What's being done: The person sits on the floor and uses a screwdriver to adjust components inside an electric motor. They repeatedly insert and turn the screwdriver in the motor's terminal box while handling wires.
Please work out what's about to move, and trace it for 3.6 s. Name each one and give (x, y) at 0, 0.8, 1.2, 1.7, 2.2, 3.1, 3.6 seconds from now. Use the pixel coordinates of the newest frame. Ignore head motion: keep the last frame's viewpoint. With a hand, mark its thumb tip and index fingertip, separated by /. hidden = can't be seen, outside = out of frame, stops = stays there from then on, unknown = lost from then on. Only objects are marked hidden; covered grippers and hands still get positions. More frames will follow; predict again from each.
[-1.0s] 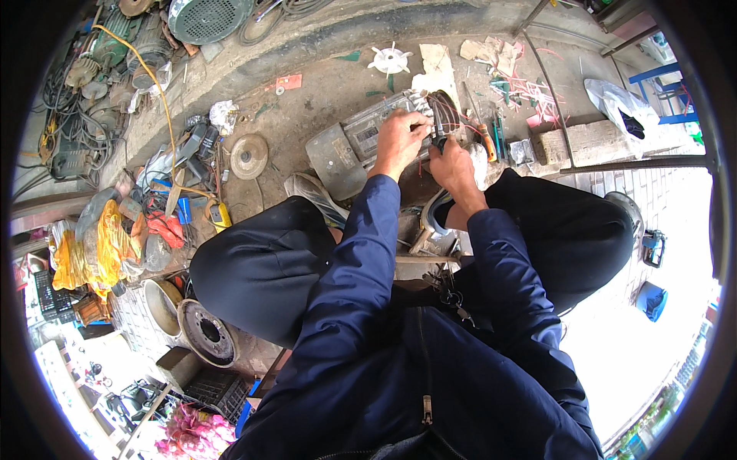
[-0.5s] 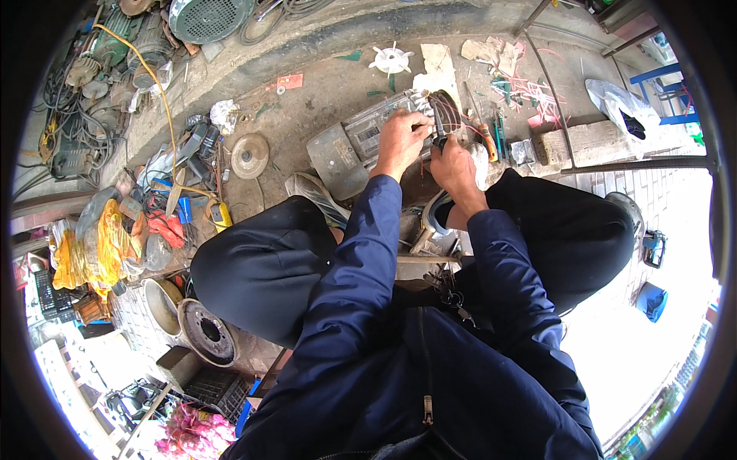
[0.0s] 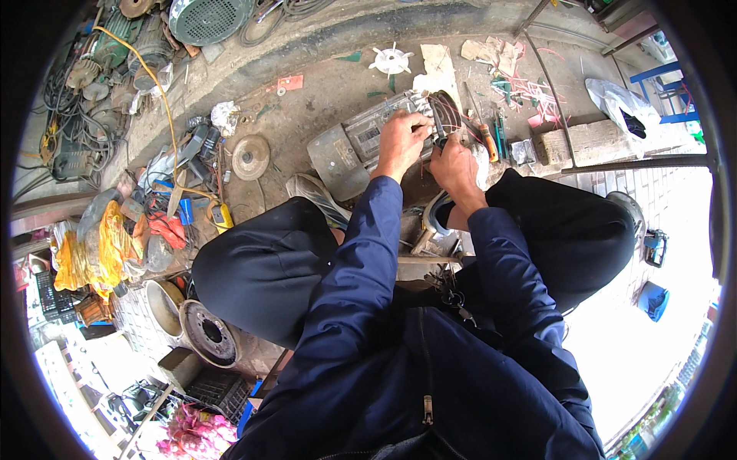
teal-handled scissors: hidden (473, 110) (462, 152) (446, 154) (442, 152) (429, 159) (422, 166)
left hand: (428, 129)/(427, 121) (428, 128)/(427, 122) (429, 126)/(426, 119) (427, 124)/(426, 119) (425, 126)/(424, 120) (412, 128)/(416, 118) (409, 125)/(414, 117)
right hand: (435, 148)/(450, 146) (467, 129)/(478, 122) (451, 165)/(455, 168) (439, 167)/(453, 159) (436, 166)/(451, 157) (421, 169)/(425, 171) (417, 172)/(411, 173)

